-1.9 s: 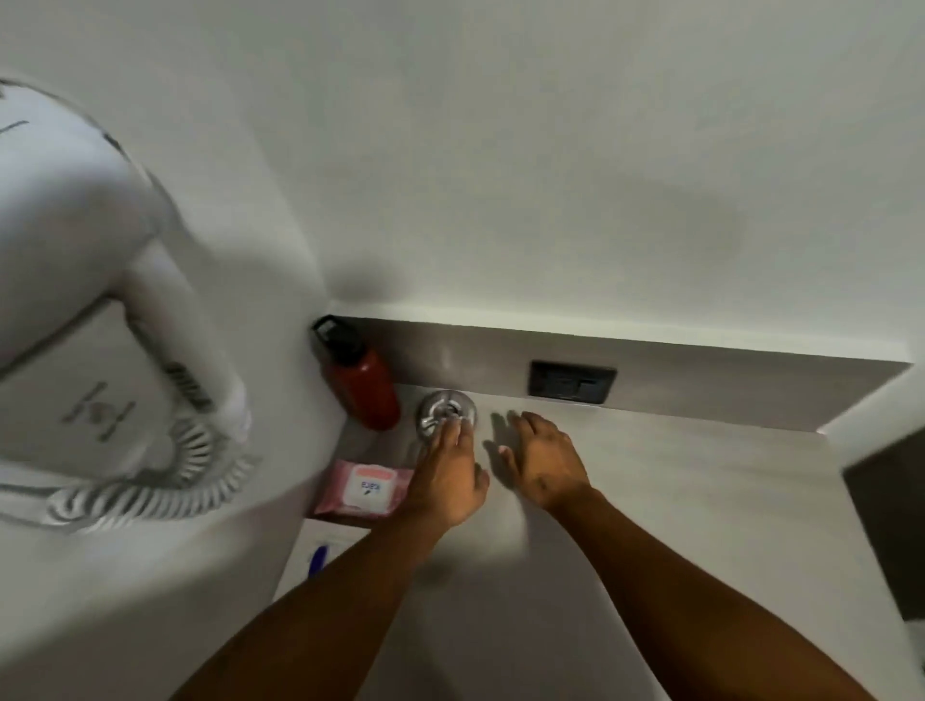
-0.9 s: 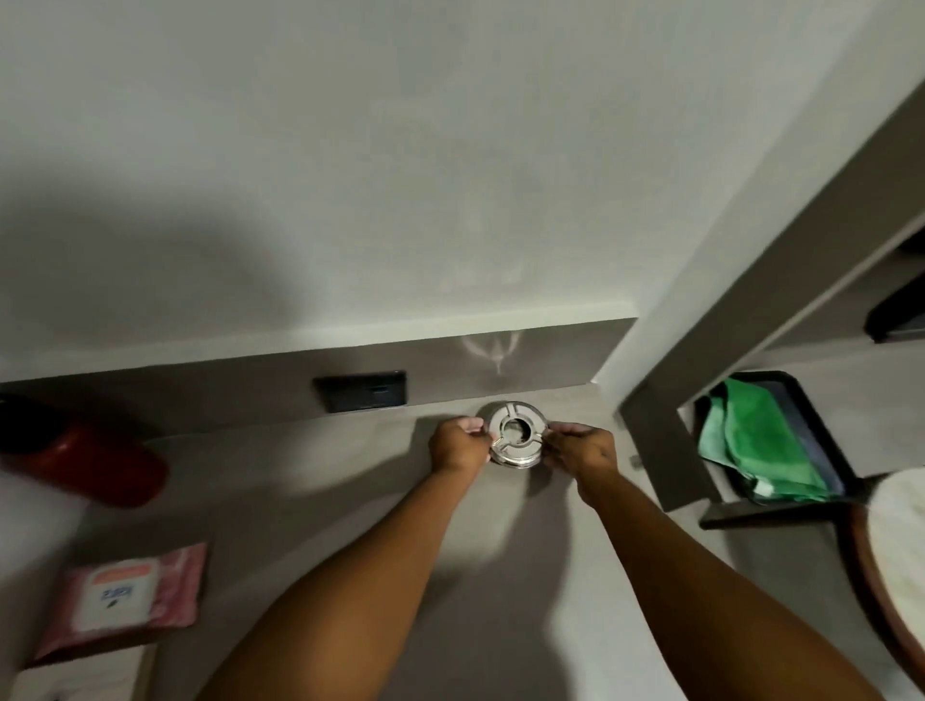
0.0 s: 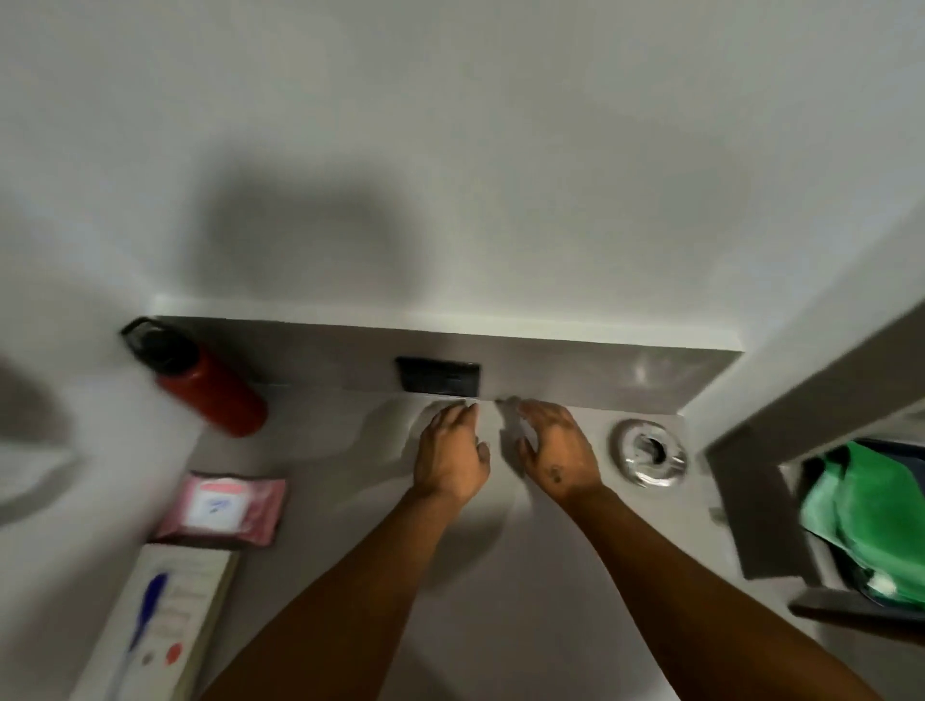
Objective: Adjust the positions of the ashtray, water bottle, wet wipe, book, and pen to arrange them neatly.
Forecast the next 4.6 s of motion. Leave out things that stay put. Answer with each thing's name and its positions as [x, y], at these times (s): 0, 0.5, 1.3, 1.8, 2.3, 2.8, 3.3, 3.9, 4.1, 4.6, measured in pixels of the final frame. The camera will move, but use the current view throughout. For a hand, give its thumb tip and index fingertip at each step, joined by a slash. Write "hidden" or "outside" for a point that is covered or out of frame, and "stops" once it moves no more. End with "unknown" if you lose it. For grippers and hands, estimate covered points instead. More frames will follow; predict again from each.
red water bottle with black cap: [202, 382] [202, 382] [320, 384] stops
pink wet wipe pack: [224, 509] [224, 509] [224, 509] [231, 509] [339, 511] [655, 610] [690, 603] stops
left hand: [480, 436]/[470, 400] [213, 462]/[195, 430] [323, 428]/[305, 395] [216, 537]/[216, 472] [315, 537]/[338, 471] [629, 589]/[693, 572] [648, 575]/[713, 578] [636, 564]/[695, 556] [495, 572]/[533, 511] [131, 660]/[100, 636]
right hand: [516, 434]/[514, 403] [233, 425]/[232, 396] [344, 394]/[328, 391] [218, 534]/[238, 458] [315, 540]/[347, 474] [632, 640]/[675, 629] [676, 652]/[709, 615] [665, 642]/[712, 611] [580, 615]/[619, 576] [148, 638]/[184, 568]

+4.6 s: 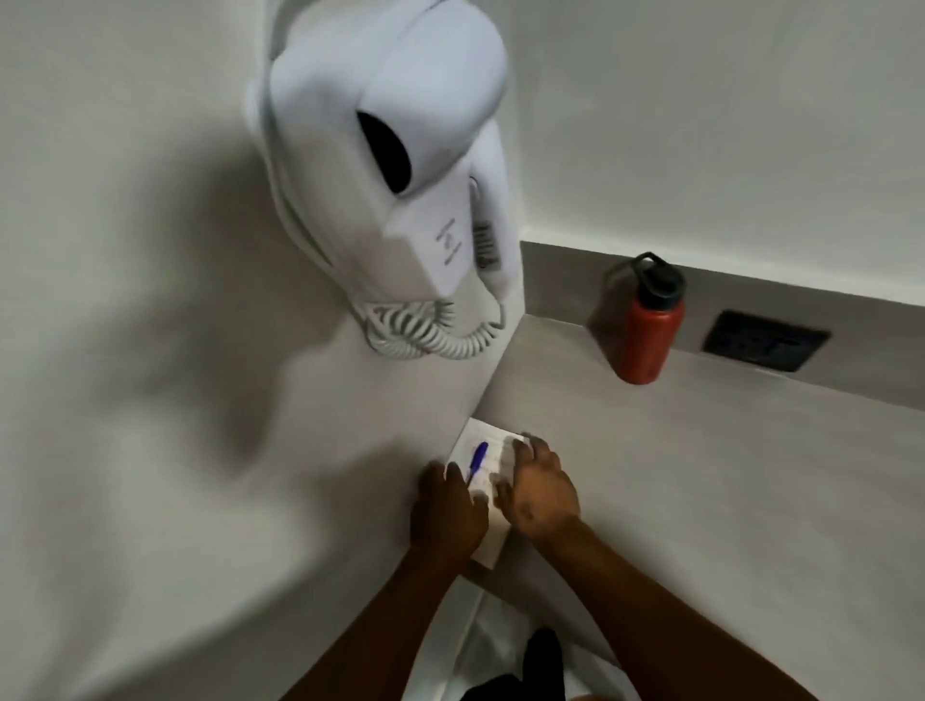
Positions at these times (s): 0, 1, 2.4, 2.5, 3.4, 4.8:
blue ballpoint pen: [471, 474] [784, 504] [749, 476] stops
white paperback book: [484, 491] [484, 491] [484, 491] [484, 491] [480, 488] [746, 586]
left hand: [484, 492]/[456, 468] [747, 482]/[762, 487] [740, 515]/[728, 455] [742, 512]/[730, 452] [497, 511]/[464, 479] [706, 595]/[704, 562]
right hand: [497, 480]/[516, 441] [817, 523]/[802, 508] [781, 513]/[786, 468] [783, 508]/[785, 465] [512, 498]/[534, 509] [807, 634]/[809, 623]

